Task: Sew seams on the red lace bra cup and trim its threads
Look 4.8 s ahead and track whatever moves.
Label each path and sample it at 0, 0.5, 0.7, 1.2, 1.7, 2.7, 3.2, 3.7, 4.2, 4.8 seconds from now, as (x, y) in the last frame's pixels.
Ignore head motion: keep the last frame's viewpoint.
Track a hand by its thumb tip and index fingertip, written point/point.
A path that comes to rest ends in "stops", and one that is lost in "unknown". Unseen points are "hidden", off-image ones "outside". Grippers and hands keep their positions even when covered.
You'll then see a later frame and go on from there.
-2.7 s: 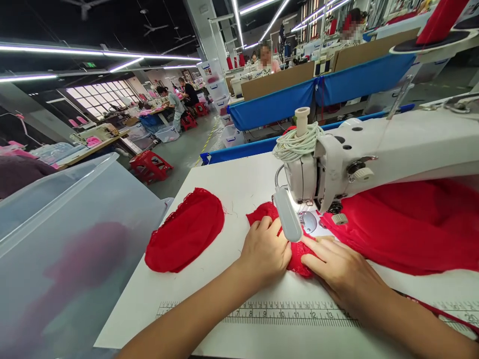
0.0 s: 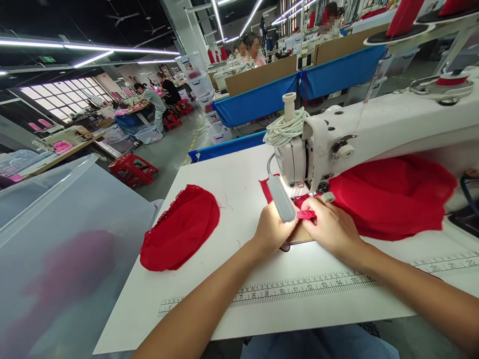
left hand: (297, 214)/(299, 217) (301, 209)/(290, 211) (302, 214)/(293, 219) (292, 226)/(289, 236) (312, 249)/(297, 228) (289, 218)/(288, 219) unknown
right hand: (309, 216)/(304, 214) (307, 207)/(304, 204) (312, 208)/(304, 203) (305, 218)/(311, 225) (304, 220)/(302, 219) (314, 210)/(305, 210) (306, 209)/(303, 213) (306, 208)/(306, 213) (314, 204)/(312, 214) (309, 212)/(306, 222)

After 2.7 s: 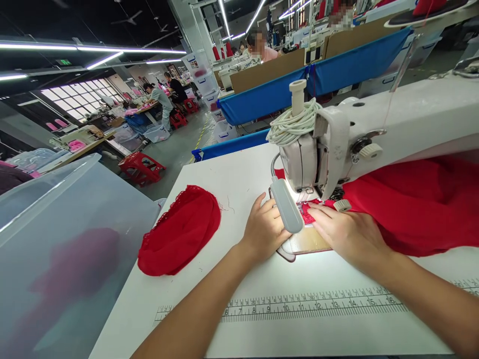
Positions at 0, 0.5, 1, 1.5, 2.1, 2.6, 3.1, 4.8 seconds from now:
right hand: (323, 217)/(313, 216) (315, 215)/(311, 219) (315, 215)/(314, 219) (324, 210)/(321, 222) (318, 220)/(314, 230) (316, 213)/(310, 223) (319, 214)/(311, 222) (309, 216)/(306, 222)

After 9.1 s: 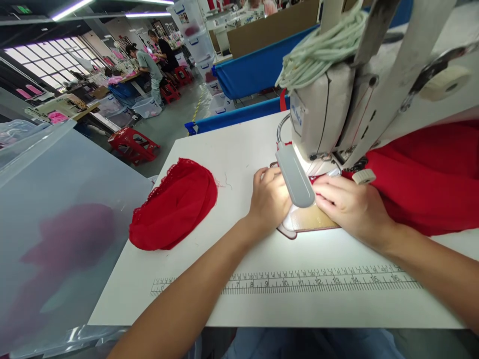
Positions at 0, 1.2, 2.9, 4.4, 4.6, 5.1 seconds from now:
left hand: (294, 189)/(299, 198) (321, 222)/(303, 207) (321, 219)/(308, 195) (309, 222)/(308, 195) (310, 222)/(307, 196) (318, 205)/(307, 198)
right hand: (321, 192)/(313, 197) (318, 197)/(314, 200) (328, 187)/(316, 195) (327, 181)/(311, 182) (333, 184)/(318, 185) (329, 183)/(320, 190)

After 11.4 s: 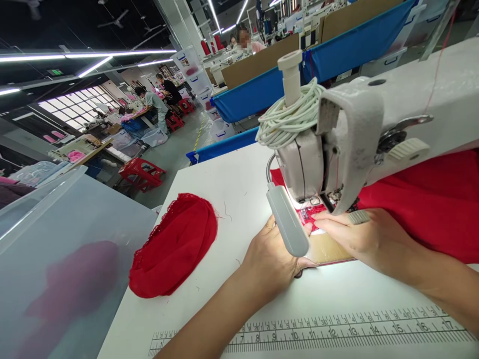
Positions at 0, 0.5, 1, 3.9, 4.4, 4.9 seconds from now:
left hand: (327, 267)/(311, 229) (328, 265)/(311, 227) (322, 264)/(309, 225) (297, 231)/(305, 233) (301, 227)/(302, 237) (301, 238)/(312, 243)

